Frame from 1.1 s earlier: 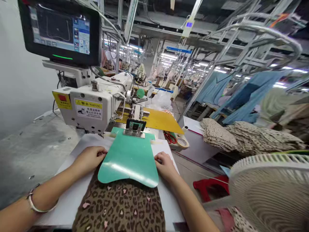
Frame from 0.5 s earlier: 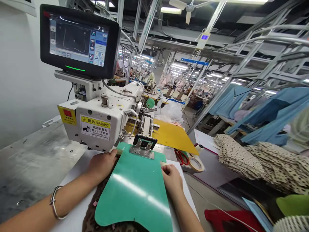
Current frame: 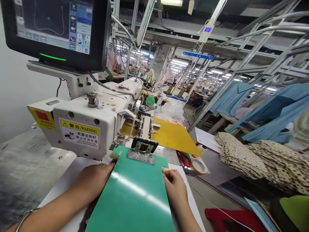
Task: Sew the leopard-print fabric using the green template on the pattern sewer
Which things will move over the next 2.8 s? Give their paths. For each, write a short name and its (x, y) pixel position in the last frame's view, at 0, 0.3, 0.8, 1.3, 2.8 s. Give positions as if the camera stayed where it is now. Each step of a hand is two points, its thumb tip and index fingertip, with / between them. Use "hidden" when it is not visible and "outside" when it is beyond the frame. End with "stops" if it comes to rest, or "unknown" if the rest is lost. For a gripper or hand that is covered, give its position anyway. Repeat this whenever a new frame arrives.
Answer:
leopard-print fabric piece: (89, 214) (88, 214) outside outside outside

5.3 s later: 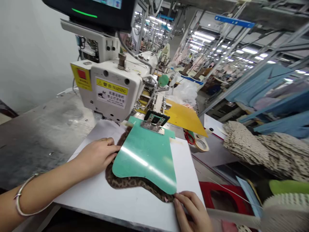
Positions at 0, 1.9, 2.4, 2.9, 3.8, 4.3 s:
left hand: (115, 151)/(121, 151) (105, 169)/(111, 160) unknown
right hand: (177, 202)/(172, 197) (183, 200)/(177, 197) (182, 199)/(176, 197) unknown

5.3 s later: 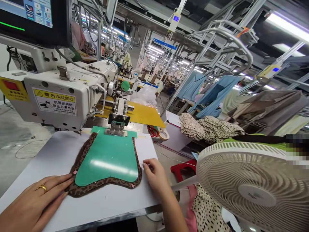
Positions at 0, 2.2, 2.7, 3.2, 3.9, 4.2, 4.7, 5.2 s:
leopard-print fabric piece: (106, 182) (94, 187) (98, 186) (101, 185) (107, 183) stops
right hand: (145, 164)/(142, 164) (138, 156)/(141, 162) unknown

